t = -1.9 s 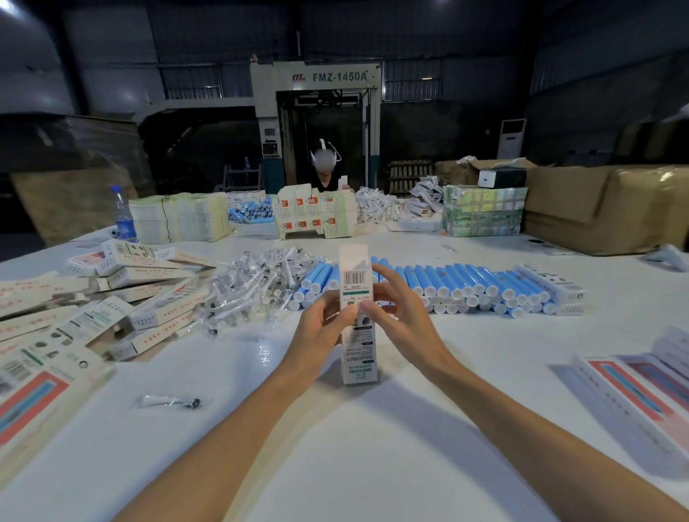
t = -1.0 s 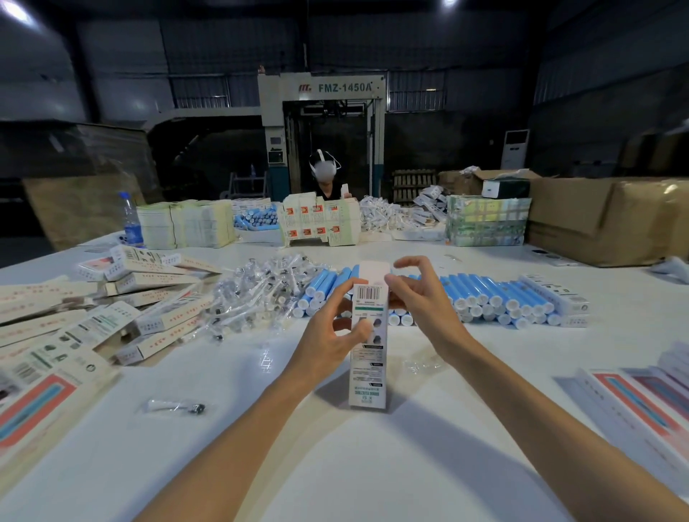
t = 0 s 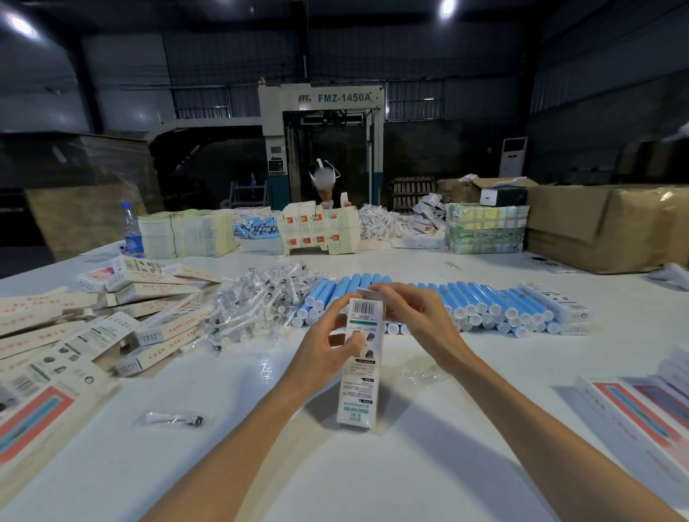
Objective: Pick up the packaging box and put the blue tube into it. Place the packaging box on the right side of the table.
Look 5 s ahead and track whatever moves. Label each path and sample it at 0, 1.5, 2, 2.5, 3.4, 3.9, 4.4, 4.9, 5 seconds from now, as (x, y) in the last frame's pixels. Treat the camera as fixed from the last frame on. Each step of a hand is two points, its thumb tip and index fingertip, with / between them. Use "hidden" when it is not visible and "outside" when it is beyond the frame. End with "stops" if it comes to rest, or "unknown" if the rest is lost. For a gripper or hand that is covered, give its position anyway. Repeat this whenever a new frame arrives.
white printed packaging box: (362, 361) (359, 365) (358, 366) (355, 340) (686, 401) outside (680, 412) hidden hidden
left hand: (363, 329)/(364, 293) (378, 330)/(361, 294) (371, 329)/(355, 301) (348, 310)/(326, 292) (390, 376)/(404, 379) (388, 381)/(401, 387) (362, 357)/(373, 359) (278, 310)/(275, 304) (235, 305)/(230, 293)
right hand: (381, 289)/(366, 291) (373, 301)/(364, 297) (365, 308)/(360, 302) (361, 314)/(340, 322) (651, 397)/(677, 372) (668, 417)/outside (395, 331)/(390, 335) (374, 351)/(362, 353) (372, 353)/(359, 355)

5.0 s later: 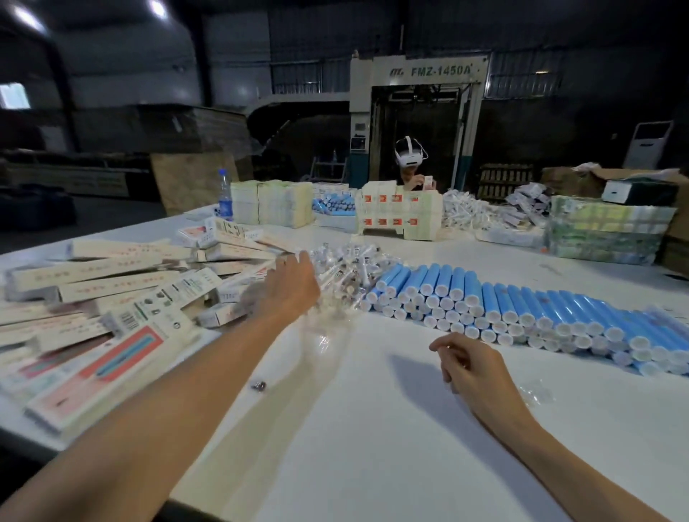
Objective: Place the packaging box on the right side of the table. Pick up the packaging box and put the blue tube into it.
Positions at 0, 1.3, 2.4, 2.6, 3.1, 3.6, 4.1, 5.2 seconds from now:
white printed packaging box: (243, 283) (270, 251) (411, 316) (409, 316) (404, 315) (428, 342) (412, 337) (348, 311)
blue tube: hidden hidden hidden (458, 281) (484, 270) (480, 223) (434, 266) hidden
left hand: (307, 277)/(303, 265) (286, 276)/(259, 244) (418, 307)/(420, 299) (414, 305)/(416, 301) (411, 305)/(413, 301) (441, 324)/(439, 321) (425, 317)/(425, 315) (345, 294)/(350, 301)
right hand: (447, 356)/(432, 355) (436, 356)/(426, 361) (466, 282)/(461, 288) (467, 284)/(467, 279) (489, 284)/(498, 273) (457, 237)/(530, 159) (435, 272)/(435, 248) (369, 275)/(365, 276)

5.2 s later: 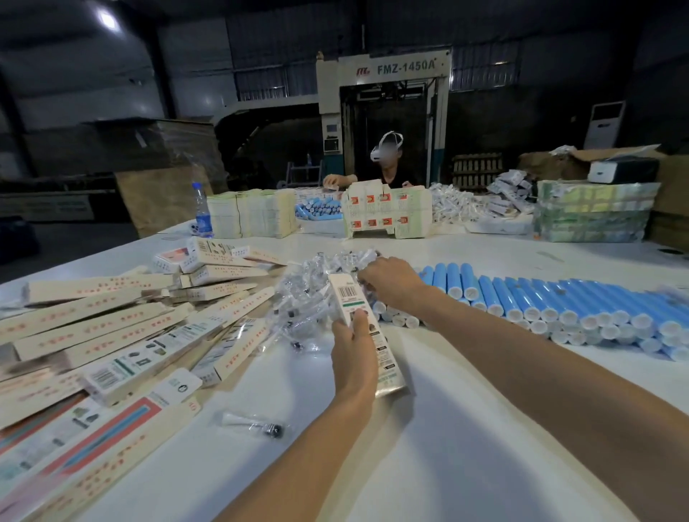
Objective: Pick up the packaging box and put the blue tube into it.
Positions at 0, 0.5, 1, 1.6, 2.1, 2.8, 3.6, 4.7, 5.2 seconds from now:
white printed packaging box: (369, 334) (424, 340) (462, 357) (458, 358) (465, 359) (463, 363) (461, 365) stops
brush head in clear wrapper: (366, 262) (462, 248) (490, 234) hidden hidden hidden hidden hidden hidden
left hand: (355, 310)/(360, 316) (426, 319)/(425, 315) (477, 341)/(465, 329) (473, 339)/(460, 328) (474, 339)/(434, 275) (480, 345)/(452, 289) (479, 341)/(453, 284) (479, 342)/(444, 283) (475, 340)/(456, 291)
right hand: (375, 284)/(370, 285) (459, 251)/(458, 257) (490, 230)/(504, 201) (484, 268)/(473, 260) (480, 326)/(483, 279) (494, 272)/(490, 262) (474, 284)/(469, 283) (480, 319)/(474, 290) (480, 315)/(471, 291)

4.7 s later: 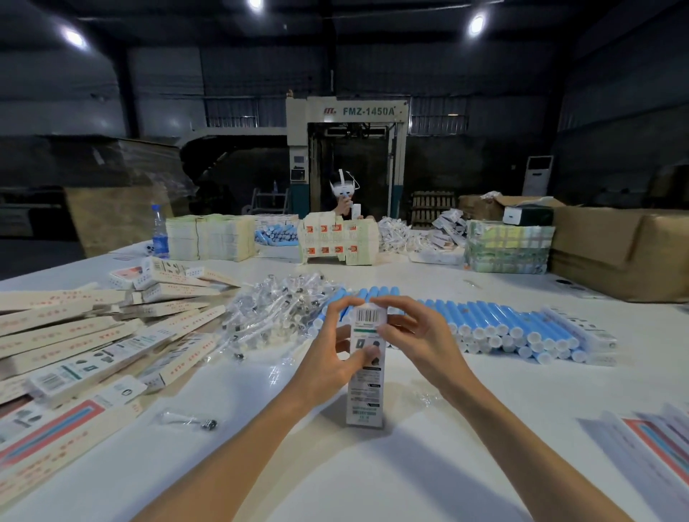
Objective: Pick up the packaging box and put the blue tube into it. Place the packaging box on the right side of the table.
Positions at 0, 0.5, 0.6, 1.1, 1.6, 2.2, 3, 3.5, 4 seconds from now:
white printed packaging box: (366, 365) (369, 365) (369, 364) (429, 362) (687, 400) outside hidden hidden hidden
white printed packaging box: (56, 434) (56, 434) (56, 434) (56, 434) (56, 434) (56, 434) (56, 434) (41, 458) (140, 395)
left hand: (378, 344)/(357, 298) (378, 343)/(365, 305) (382, 340)/(365, 301) (415, 347)/(394, 304) (398, 380)/(416, 372) (395, 382)/(414, 383) (218, 357)/(219, 340) (110, 414)/(76, 405) (201, 300)/(201, 337)
right hand: (380, 325)/(375, 303) (382, 323)/(375, 304) (381, 327)/(375, 301) (424, 343)/(412, 334) (664, 403)/(688, 384) outside (409, 378)/(403, 385) (404, 385)/(398, 391) (399, 379)/(392, 387)

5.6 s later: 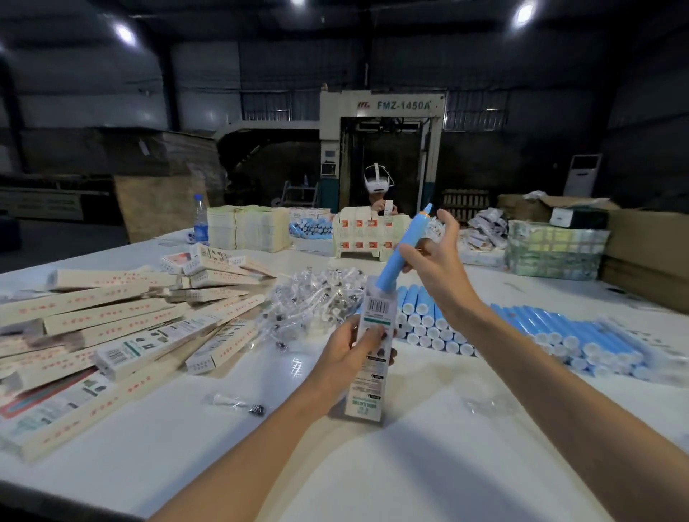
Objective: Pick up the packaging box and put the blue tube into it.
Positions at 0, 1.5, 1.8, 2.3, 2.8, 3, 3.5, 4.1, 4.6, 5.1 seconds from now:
white printed packaging box: (371, 355) (312, 326) (333, 336) (374, 354) stops
brush head in clear wrapper: hidden hidden (363, 297) (395, 271) (372, 286) hidden hidden hidden hidden hidden
left hand: (381, 325)/(383, 321) (309, 300)/(312, 296) (335, 307)/(339, 298) (384, 329)/(379, 315) (381, 328)/(378, 317) (380, 325)/(378, 315) (385, 325)/(370, 285) (384, 328)/(372, 295) (384, 328)/(369, 291) (385, 327)/(368, 290)
right hand: (402, 242)/(434, 208) (312, 316)/(306, 311) (370, 305)/(364, 303) (401, 259)/(397, 253) (373, 284)/(375, 277) (394, 282)/(385, 272) (387, 323)/(389, 291) (398, 290)/(391, 281) (393, 292)/(386, 291) (383, 298)/(382, 293)

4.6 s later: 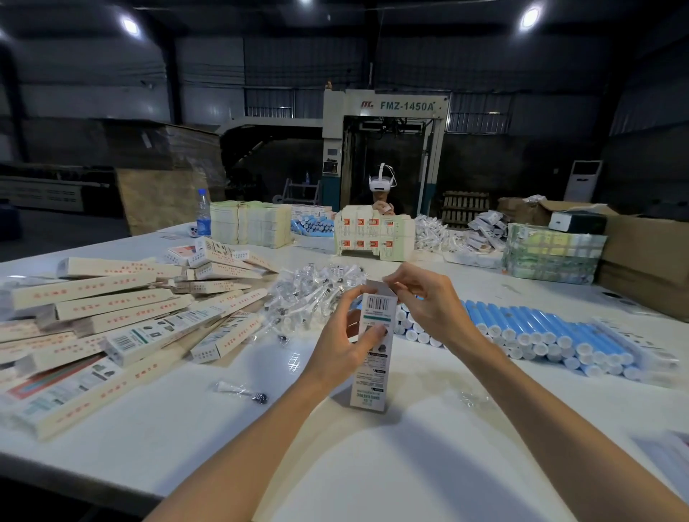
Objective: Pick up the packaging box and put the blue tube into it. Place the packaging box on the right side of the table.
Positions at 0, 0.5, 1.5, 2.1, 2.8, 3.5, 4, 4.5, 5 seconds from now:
white printed packaging box: (374, 350) (373, 350) (373, 351) (372, 353) (373, 354) (374, 355) (378, 351) (560, 372) outside
left hand: (385, 322)/(371, 287) (386, 321)/(370, 286) (383, 325)/(372, 289) (373, 301)/(369, 287) (370, 297)/(370, 290) (373, 297)/(372, 298) (356, 297)/(358, 297) (393, 368)/(408, 367) (389, 376)/(409, 384)
right hand: (394, 289)/(388, 287) (385, 293)/(384, 289) (388, 305)/(383, 293) (386, 303)/(383, 291) (388, 304)/(383, 296) (383, 305)/(380, 296) (381, 328)/(364, 326) (549, 373)/(559, 366) outside

